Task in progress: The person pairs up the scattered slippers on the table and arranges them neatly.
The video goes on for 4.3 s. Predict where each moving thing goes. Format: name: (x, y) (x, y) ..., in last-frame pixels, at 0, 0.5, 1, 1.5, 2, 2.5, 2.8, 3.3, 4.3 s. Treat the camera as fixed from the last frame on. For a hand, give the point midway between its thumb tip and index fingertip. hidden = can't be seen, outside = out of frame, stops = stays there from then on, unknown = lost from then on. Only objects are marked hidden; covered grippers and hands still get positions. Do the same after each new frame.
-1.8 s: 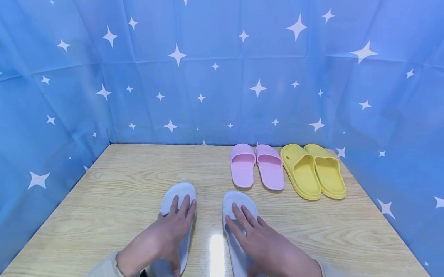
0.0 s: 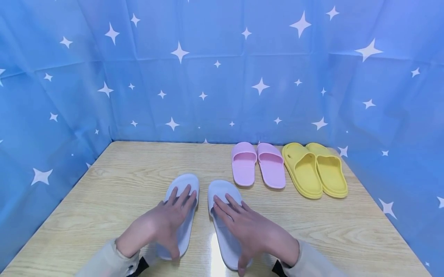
light grey-blue slipper: (179, 213) (179, 208) (180, 202) (180, 196) (182, 191) (182, 189) (182, 187) (182, 187) (184, 178)
light grey-blue slipper: (230, 222) (227, 215) (224, 210) (221, 203) hidden hidden hidden hidden (217, 173)
left hand: (194, 225) (193, 219) (193, 211) (193, 204) (194, 199) (195, 195) (195, 193) (195, 195) (197, 183)
right hand: (229, 238) (226, 230) (223, 224) (219, 215) unknown

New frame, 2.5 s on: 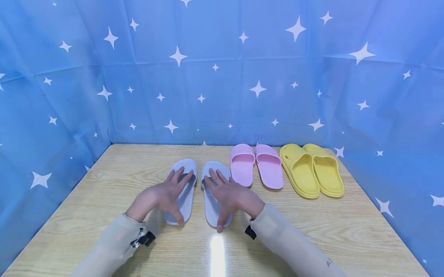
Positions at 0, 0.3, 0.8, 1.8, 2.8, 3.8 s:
light grey-blue slipper: (181, 190) (181, 188) (182, 188) (183, 179) (186, 172) (189, 168)
left hand: (194, 196) (194, 195) (194, 197) (196, 185) (199, 176) (203, 172)

